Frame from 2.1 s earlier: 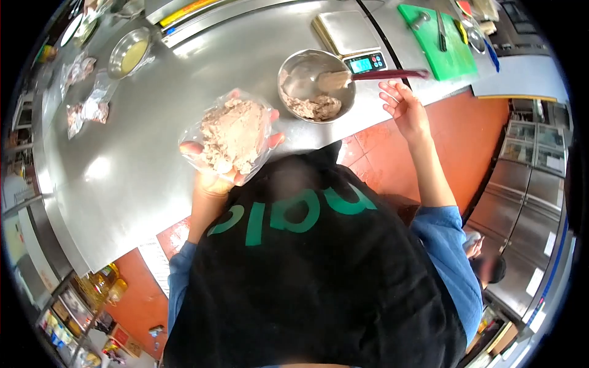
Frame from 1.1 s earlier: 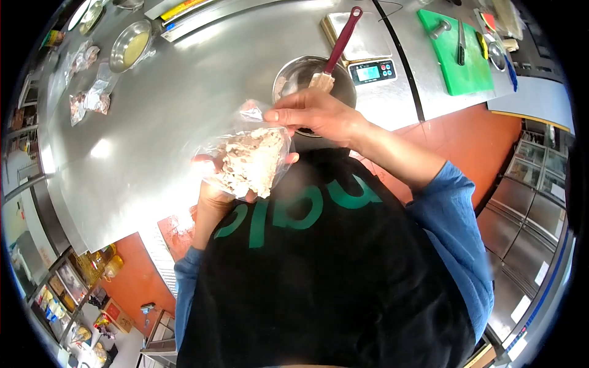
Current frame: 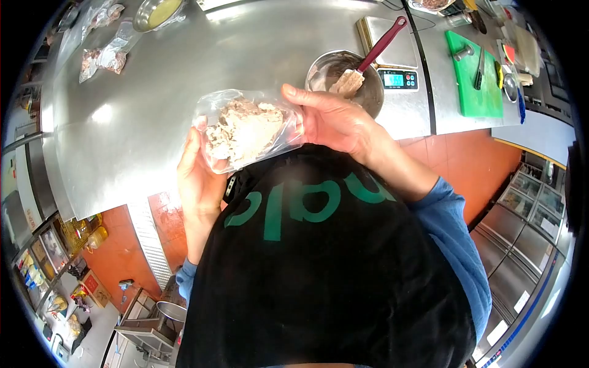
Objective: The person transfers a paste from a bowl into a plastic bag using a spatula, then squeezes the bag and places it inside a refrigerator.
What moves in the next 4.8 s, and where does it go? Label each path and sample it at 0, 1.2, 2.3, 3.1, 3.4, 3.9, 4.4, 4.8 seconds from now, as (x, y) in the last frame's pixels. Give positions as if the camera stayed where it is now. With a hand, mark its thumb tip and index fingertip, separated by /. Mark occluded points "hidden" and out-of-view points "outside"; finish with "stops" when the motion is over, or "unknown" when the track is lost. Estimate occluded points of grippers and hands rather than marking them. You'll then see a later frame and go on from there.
clear plastic piping bag with paste: (247, 131) (237, 143) (196, 95) (213, 119) (225, 113) (222, 75) (240, 91) (239, 94)
spatula with maroon handle: (370, 58) (370, 58) (370, 58) (370, 58) (370, 58) (370, 58) (368, 66) (381, 71)
left hand: (192, 132)/(204, 121) (191, 154)/(194, 146) (151, 123)/(154, 119) (151, 106)/(158, 105) (171, 98)/(175, 93) (190, 97)/(190, 93) (218, 112)/(213, 107) (300, 67)/(298, 58)
right hand: (282, 82)/(277, 97) (261, 145)/(244, 138) (234, 50)/(227, 61) (279, 58)/(268, 8) (211, 86)/(219, 85) (240, 44)/(236, 46) (379, 61)/(379, 50) (403, 77)/(397, 72)

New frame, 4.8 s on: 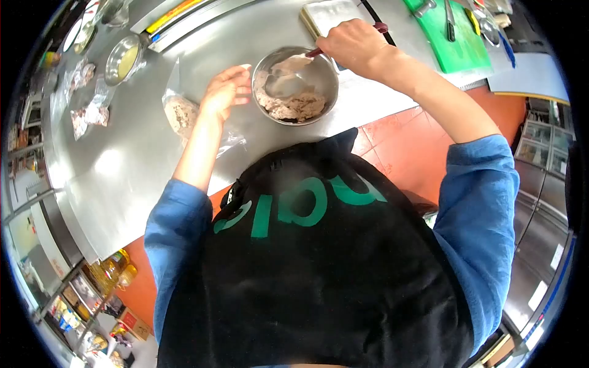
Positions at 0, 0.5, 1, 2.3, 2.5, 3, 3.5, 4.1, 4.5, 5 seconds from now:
clear plastic piping bag with paste: (187, 120) (187, 120) (187, 120) (187, 120) (187, 120) (187, 120) (187, 120) (209, 127) (217, 131) (207, 132)
steel mixing bowl: (295, 86) (295, 90) (298, 97) (299, 83) (293, 87) (285, 78) (281, 68) stops
spatula with maroon handle: (318, 52) (331, 39) (307, 63) (317, 110) (301, 114) (309, 96) (323, 79) (303, 134) (256, 155) (217, 151)
left hand: (245, 77)/(243, 69) (252, 79)/(257, 68) (255, 79)/(265, 68) (267, 78)/(264, 64) (258, 85)/(253, 72) (251, 90)/(239, 78) (204, 164)/(180, 154) (204, 112)/(203, 108) (206, 116)/(207, 116) (200, 117)/(200, 115)
right hand: (343, 50)/(335, 46) (323, 50)/(309, 47) (318, 66)/(307, 64) (326, 116)/(314, 106) (307, 119)/(298, 108) (317, 106)/(313, 90) (331, 92)/(328, 77) (325, 145)/(313, 122) (275, 160)/(261, 146) (242, 166)/(230, 144)

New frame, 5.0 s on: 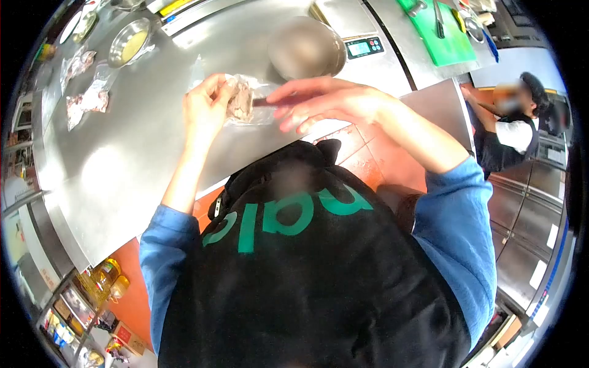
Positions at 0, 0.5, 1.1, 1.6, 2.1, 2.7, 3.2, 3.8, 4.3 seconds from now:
clear plastic piping bag with paste: (238, 98) (211, 84) (188, 88) (185, 96) (176, 96) (193, 84) (208, 75) (174, 71) (251, 72)
spatula with maroon handle: (266, 102) (235, 76) (199, 58) (182, 56) (177, 59) (144, 69) (220, 30) (315, 6) (355, 44)
left hand: (232, 82)/(230, 82) (191, 65)/(196, 69) (181, 70)/(186, 75) (176, 74)/(181, 78) (170, 77)/(175, 81) (152, 91)/(158, 90) (162, 80)/(165, 77) (147, 80)/(149, 83) (217, 80)/(218, 87)
right hand: (292, 119)/(270, 104) (230, 76)/(227, 73) (193, 60)/(208, 58) (167, 65)/(182, 57) (163, 71)/(181, 64) (169, 81)/(187, 72) (207, 37)/(210, 44) outside (369, 51)/(366, 42)

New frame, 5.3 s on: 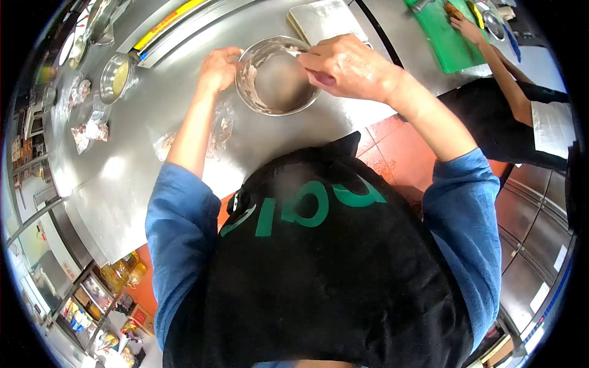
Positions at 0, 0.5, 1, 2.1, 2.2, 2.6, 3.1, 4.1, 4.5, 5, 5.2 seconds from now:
spatula with maroon handle: (309, 72) (316, 64) (306, 76) (300, 112) (297, 113) (306, 94) (314, 71) (275, 111) (293, 107) (316, 92) (309, 99)
left hand: (243, 61)/(240, 53) (245, 76)/(246, 57) (241, 78)/(238, 57) (242, 95)/(234, 71) (241, 95)/(232, 72) (239, 96)/(225, 75) (249, 102)/(235, 72) (259, 112)/(227, 90) (261, 111)/(228, 90) (266, 113)/(233, 90) (270, 115)/(237, 91)
right hand: (308, 70)/(312, 66) (318, 66)/(314, 60) (311, 82)/(300, 66) (315, 117)/(302, 108) (308, 117)/(296, 110) (331, 106)/(320, 93) (350, 87)/(331, 68) (292, 124)/(287, 117) (316, 114)/(309, 109) (334, 103)/(333, 96) (326, 110)/(326, 110)

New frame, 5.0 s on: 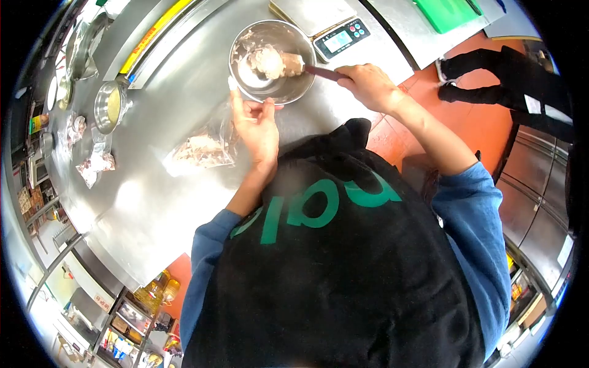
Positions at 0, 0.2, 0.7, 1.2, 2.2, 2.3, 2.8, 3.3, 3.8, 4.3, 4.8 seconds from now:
clear plastic piping bag with paste: (204, 150) (204, 150) (204, 150) (204, 150) (204, 150) (192, 159) (194, 153) (197, 153) (194, 139) (219, 156) (200, 167)
steel mixing bowl: (272, 63) (277, 64) (284, 67) (288, 68) (257, 73) stops
spatula with maroon handle: (318, 71) (313, 79) (301, 76) (306, 76) (328, 115) (333, 110) (312, 138) (281, 133) (216, 142) (152, 158) (198, 29)
left hand: (272, 101)/(233, 84) (277, 102)/(236, 85) (277, 106)/(239, 85) (275, 108)/(242, 86) (231, 153)/(215, 152) (220, 154)/(214, 156) (221, 148)/(214, 147) (207, 141)/(209, 141) (176, 142)/(180, 141) (186, 161)/(189, 159) (177, 187)/(178, 184)
right hand: (339, 79)/(337, 72) (332, 88)/(332, 87) (320, 87)/(325, 87) (327, 85)/(326, 84) (357, 128)/(359, 134) (359, 124)/(363, 133) (339, 144)/(345, 149) (307, 136)/(317, 139) (249, 142)/(242, 133) (147, 173)/(171, 146) outside

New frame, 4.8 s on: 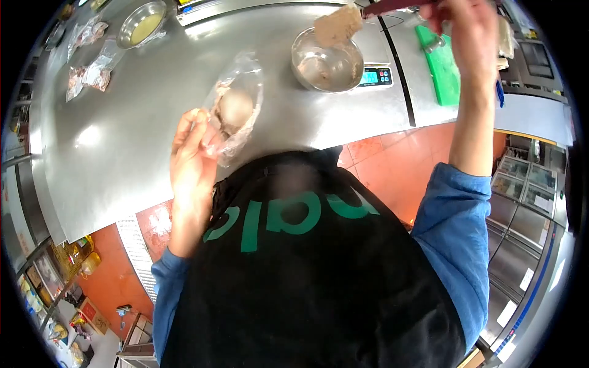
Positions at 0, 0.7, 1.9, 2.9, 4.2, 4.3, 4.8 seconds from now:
clear plastic piping bag with paste: (234, 110) (246, 104) (262, 85) (291, 73) stops
steel mixing bowl: (327, 60) (327, 60) (327, 60) (327, 60) (352, 81) (351, 81) (346, 75)
spatula with maroon handle: (377, 8) (353, 71) (360, 72) (362, 77) (371, 118) (369, 124) (367, 128)
left hand: (201, 116)/(202, 114) (215, 109)/(217, 107) (223, 94)/(225, 93) (252, 41)/(243, 41) (310, 76)/(315, 58) (308, 77)/(312, 58) (308, 75)/(302, 60)
right hand: outside (369, 56)/(362, 59) (385, 65)/(375, 67) (370, 67)/(368, 68) (385, 124)/(381, 122) (382, 128)/(377, 128) (386, 134)/(375, 133)

